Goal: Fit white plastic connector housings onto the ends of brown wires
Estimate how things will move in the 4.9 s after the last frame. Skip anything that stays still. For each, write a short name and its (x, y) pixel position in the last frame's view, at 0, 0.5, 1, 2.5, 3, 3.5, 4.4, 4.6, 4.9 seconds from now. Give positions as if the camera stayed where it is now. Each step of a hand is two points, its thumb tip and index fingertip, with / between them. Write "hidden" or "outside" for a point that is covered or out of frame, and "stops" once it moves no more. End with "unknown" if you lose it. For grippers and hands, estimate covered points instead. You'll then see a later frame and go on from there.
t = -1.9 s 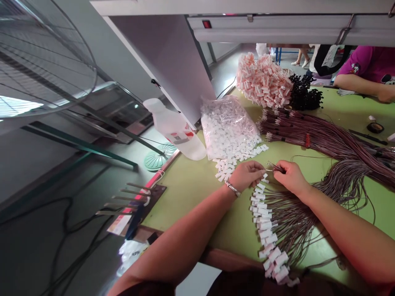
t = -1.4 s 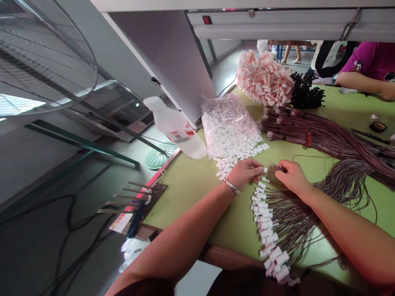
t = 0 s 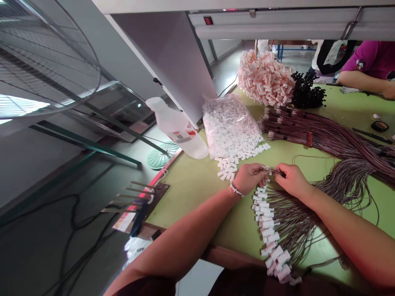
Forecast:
bunch of brown wires: (277, 172) (277, 168) (276, 169) (278, 167) (278, 166) (278, 167) (275, 172) (277, 171) (281, 163)
white plastic connector housing: hidden hidden hidden (248, 167) (260, 166) (263, 169) (266, 174) (266, 175) (259, 196)
left hand: (271, 172)/(269, 176) (271, 174)/(270, 171) (273, 173)/(270, 174) (250, 168)/(249, 166) (261, 166)/(262, 166) (265, 165)/(262, 168) (268, 178)/(268, 178) (268, 177)/(268, 176) (260, 202)/(264, 199)
right hand: (276, 175)/(278, 179) (276, 172)/(277, 173) (275, 171)/(273, 174) (274, 170)/(275, 173) (276, 169)/(276, 172) (276, 170)/(277, 173) (274, 175)/(273, 178) (273, 174)/(276, 178) (274, 168)/(275, 171)

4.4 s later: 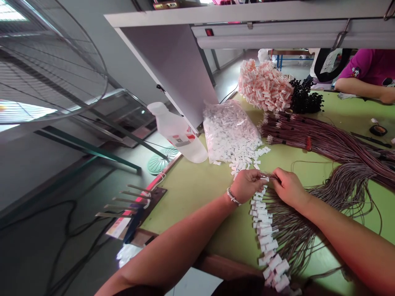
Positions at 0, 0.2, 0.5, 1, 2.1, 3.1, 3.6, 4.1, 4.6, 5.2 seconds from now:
bunch of brown wires: (273, 176) (275, 175) (279, 166) (275, 170) (278, 172) (278, 173) (275, 174) (280, 168) (277, 169) (274, 169)
white plastic connector housing: (265, 178) (265, 179) (257, 201) hidden hidden hidden hidden hidden hidden hidden
white plastic connector housing: hidden hidden hidden (256, 162) (262, 173) (263, 174) (264, 175) (266, 181) hidden hidden
white plastic connector housing: hidden hidden hidden hidden hidden hidden hidden hidden (237, 177) (257, 170)
left hand: (267, 182)/(267, 182) (267, 182)/(267, 180) (258, 207)/(262, 203) (256, 169)/(259, 171) (263, 168)/(262, 172) (266, 177)/(264, 172) (266, 177)/(265, 173) (268, 184)/(273, 184) (237, 181)/(242, 179) (260, 172)/(261, 169)
right hand: (272, 179)/(272, 182) (271, 178)/(275, 182) (272, 172)/(274, 175) (272, 174)/(275, 177) (277, 175)/(278, 177) (274, 176)/(276, 178) (272, 177)/(274, 181) (273, 171)/(276, 176) (274, 172)/(277, 173) (274, 172)/(279, 176)

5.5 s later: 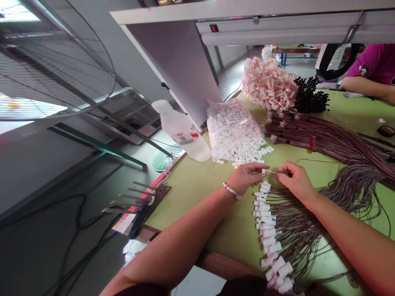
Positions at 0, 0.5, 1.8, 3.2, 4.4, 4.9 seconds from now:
white plastic connector housing: (265, 171) (267, 174) (269, 178) stops
left hand: (268, 176)/(268, 166) (268, 176)/(268, 173) (272, 176)/(270, 177) (273, 179)/(272, 176) (272, 184)/(271, 177) (273, 180)/(272, 176)
right hand: (279, 175)/(283, 178) (279, 177)/(281, 180) (275, 179)/(277, 183) stops

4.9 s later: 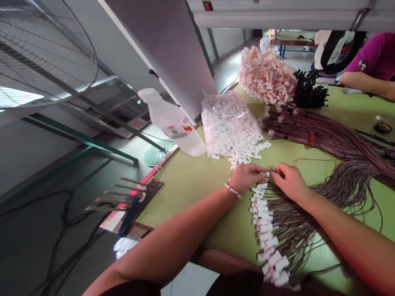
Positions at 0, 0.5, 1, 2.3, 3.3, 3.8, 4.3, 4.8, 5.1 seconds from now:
left hand: (270, 176)/(269, 172) (271, 175)/(268, 172) (270, 175)/(268, 174) (269, 173)/(266, 169) (270, 175)/(266, 173) (270, 171)/(270, 163) (270, 172)/(266, 169) stops

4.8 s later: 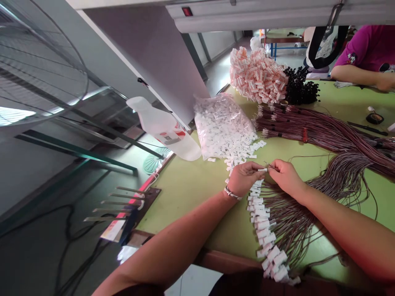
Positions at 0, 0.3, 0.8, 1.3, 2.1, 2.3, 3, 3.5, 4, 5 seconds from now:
white plastic connector housing: (262, 170) (261, 169) (261, 170) (268, 218) hidden hidden hidden hidden hidden hidden
white plastic connector housing: hidden hidden hidden (228, 182) (233, 170) (253, 168) (256, 166) (257, 170) stops
left hand: (267, 173)/(264, 171) (264, 172)/(261, 169) (263, 172)/(262, 170) (277, 228)/(275, 230) (229, 171)/(235, 170) (253, 166)/(255, 167) (257, 165)/(258, 164) (259, 166)/(255, 178) (263, 168)/(258, 180) (264, 171)/(261, 169)
right hand: (268, 170)/(272, 175) (267, 169)/(273, 174) (268, 172)/(273, 176) (269, 162)/(269, 164) (268, 168)/(268, 171) (269, 167)/(271, 170) (270, 172)/(269, 176) (270, 173)/(270, 177) (267, 173)/(266, 171) (267, 170)/(269, 173)

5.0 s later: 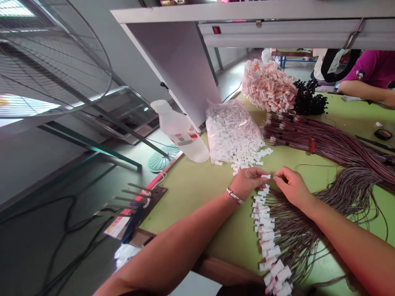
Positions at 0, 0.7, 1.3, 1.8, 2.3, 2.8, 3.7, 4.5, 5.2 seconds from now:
bunch of brown wires: (275, 177) (284, 169) (279, 171) (276, 173) (277, 171) (279, 172) (277, 174) stops
white plastic connector housing: (266, 177) (263, 195) hidden hidden hidden hidden hidden hidden hidden
white plastic connector housing: hidden hidden (260, 159) (265, 173) (264, 172) (266, 173) (265, 176) stops
left hand: (272, 179)/(267, 177) (269, 197)/(271, 195) (257, 163)/(263, 162) (266, 171)/(264, 171) (267, 176)/(266, 169) (265, 170)/(266, 175) (267, 177)/(266, 170) (267, 176)/(266, 173) (268, 177)/(268, 176)
right hand: (274, 178)/(276, 182) (278, 169)/(277, 173) (279, 173)/(274, 170) (278, 173)/(276, 177) (278, 174)/(277, 177) (279, 174)/(278, 178) (278, 175)/(277, 180) (277, 176)/(277, 180) (275, 179)/(274, 184)

